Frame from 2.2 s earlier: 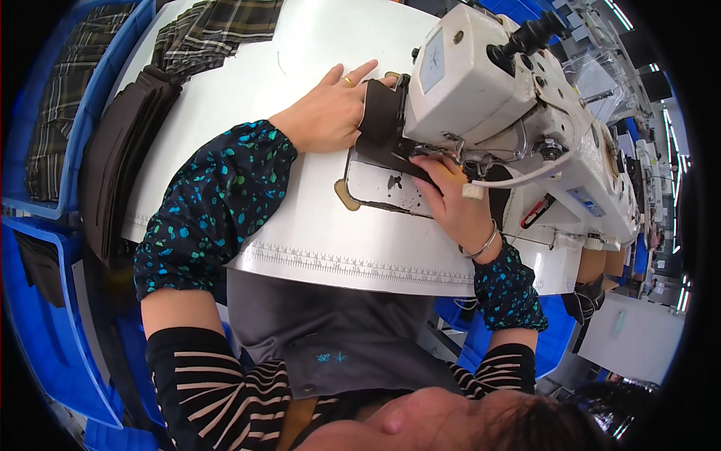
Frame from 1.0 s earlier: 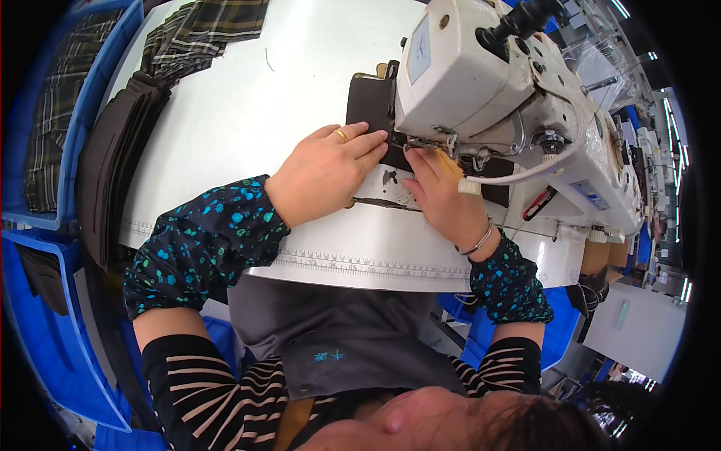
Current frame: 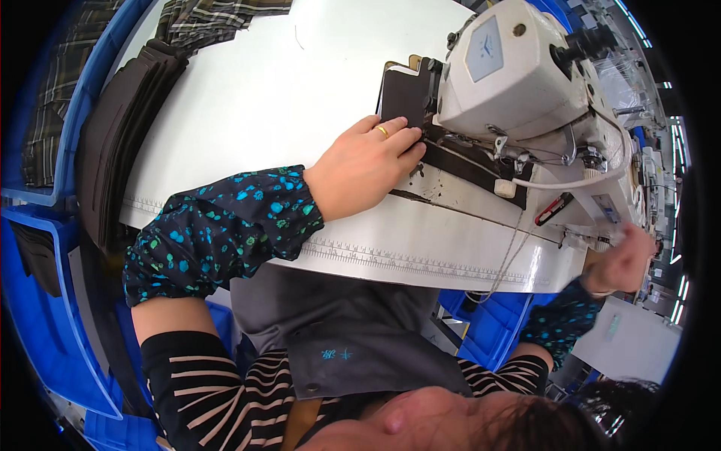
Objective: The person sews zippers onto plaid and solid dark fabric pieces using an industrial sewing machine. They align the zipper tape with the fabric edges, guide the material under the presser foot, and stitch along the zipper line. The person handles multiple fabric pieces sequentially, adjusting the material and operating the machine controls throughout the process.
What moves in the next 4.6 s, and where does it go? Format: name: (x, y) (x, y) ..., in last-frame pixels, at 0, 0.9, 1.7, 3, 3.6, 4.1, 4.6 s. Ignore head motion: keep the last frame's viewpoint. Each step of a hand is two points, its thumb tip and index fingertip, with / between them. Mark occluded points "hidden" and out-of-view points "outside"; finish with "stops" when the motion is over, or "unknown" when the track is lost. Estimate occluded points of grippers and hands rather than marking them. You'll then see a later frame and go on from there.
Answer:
dark fabric piece with zipper: (439, 142) (444, 145) (447, 141) (452, 153) (452, 151) (436, 142) (437, 143)
left hand: (389, 165)/(420, 145) (399, 167)/(423, 148) (405, 168)/(420, 146) (402, 160)/(408, 143) (390, 157)/(404, 144) (390, 163)/(397, 146) (390, 158)/(392, 147)
right hand: (635, 230)/(628, 222) (636, 252)/(633, 243) (633, 249)/(630, 241) (577, 232)/(573, 220) (414, 185)/(431, 172) (416, 164)/(413, 137) (412, 163)/(418, 147)

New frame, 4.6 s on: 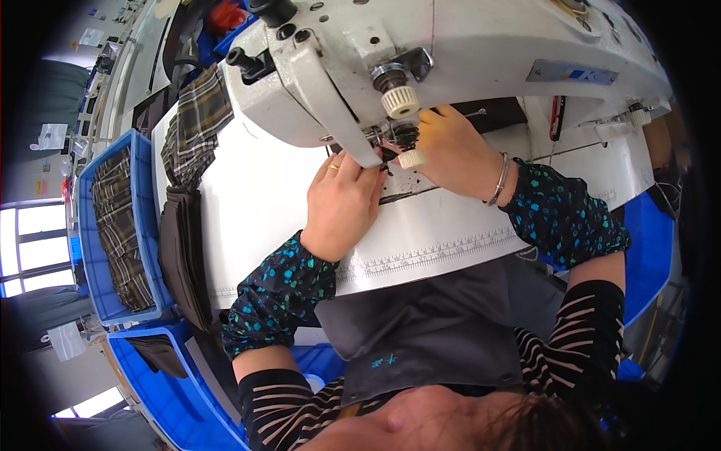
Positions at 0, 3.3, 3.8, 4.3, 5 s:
dark fabric piece with zipper: (411, 133) (447, 114) (433, 214) (442, 215) (443, 212)
left hand: (378, 175)/(374, 165) (447, 158)/(432, 124) (390, 210)/(393, 180) (404, 213)/(380, 162) (399, 223)/(383, 161)

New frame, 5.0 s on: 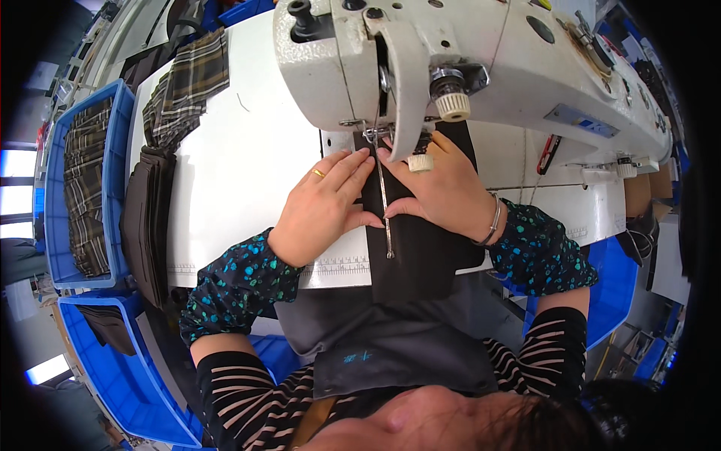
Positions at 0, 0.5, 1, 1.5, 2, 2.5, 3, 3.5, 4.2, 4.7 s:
dark fabric piece with zipper: (419, 220) (417, 219) (416, 219) (417, 217) (422, 188) (423, 189) (415, 180) (410, 184) (431, 190) (429, 194)
left hand: (373, 223)/(369, 159) (374, 228)/(374, 161) (376, 224)/(371, 161) (373, 217)/(368, 158) (356, 246)/(357, 230) (384, 243)/(383, 240) (383, 255)/(385, 247) (380, 258)/(383, 243) (379, 265)/(382, 253) (376, 277)/(379, 262)
right hand: (391, 214)/(395, 169) (393, 219)/(388, 165) (394, 216)/(378, 155) (395, 220)/(393, 155) (412, 246)/(395, 225) (413, 247)/(396, 227) (435, 247)/(413, 224) (437, 260)/(424, 224) (454, 257)/(441, 240) (471, 258)/(468, 251)

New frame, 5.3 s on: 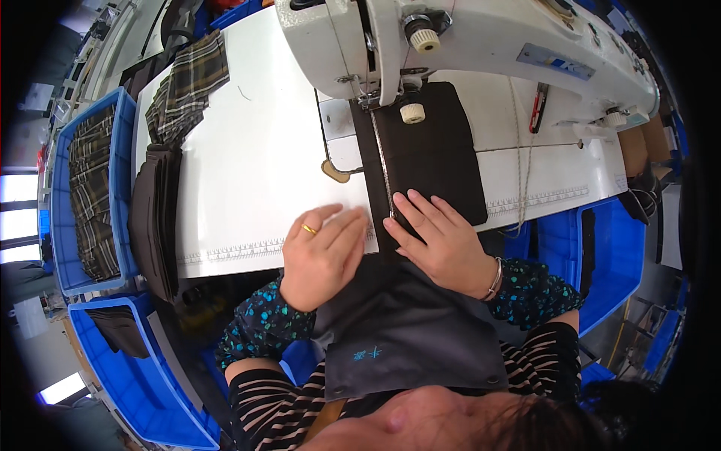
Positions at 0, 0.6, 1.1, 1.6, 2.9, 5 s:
dark fabric piece with zipper: (421, 161) (417, 157) (413, 144) (410, 140) (391, 114) (400, 116)
left hand: (360, 236)/(363, 215) (378, 226)/(373, 166) (372, 183)/(363, 129) (374, 189)/(367, 149) (375, 154)/(368, 130) (379, 149)/(370, 139)
right hand: (403, 252)/(390, 220) (404, 236)/(393, 172) (392, 194)/(383, 136) (394, 199)/(385, 143) (396, 167)/(382, 122) unknown

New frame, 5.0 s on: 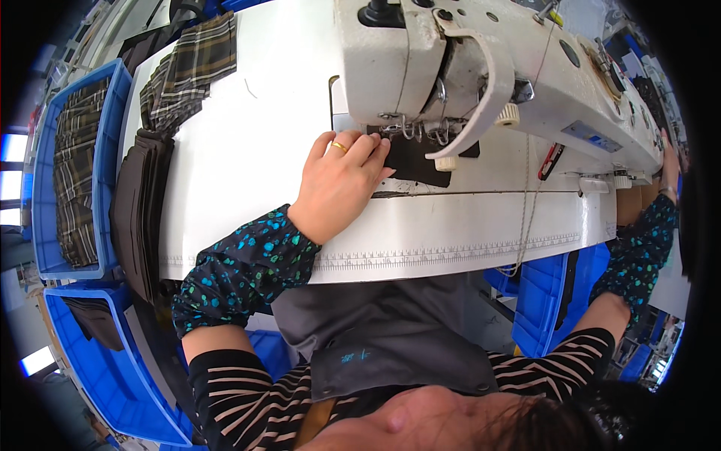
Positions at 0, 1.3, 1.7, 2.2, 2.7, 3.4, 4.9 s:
dark fabric piece with zipper: (411, 141) (416, 135) (416, 132) (441, 163) (426, 171) (425, 173) (434, 169)
left hand: (385, 171)/(377, 160) (372, 167)/(369, 150) (372, 168)/(376, 141) (376, 184)/(373, 150) (377, 195)/(363, 148) (382, 201)/(366, 155) (383, 191)/(362, 147)
right hand: (663, 132)/(659, 128) (626, 168)/(630, 160) (486, 178)/(485, 155) (405, 240)/(412, 208) (396, 203)/(408, 161) (407, 200)/(411, 158) (440, 117)/(432, 108)

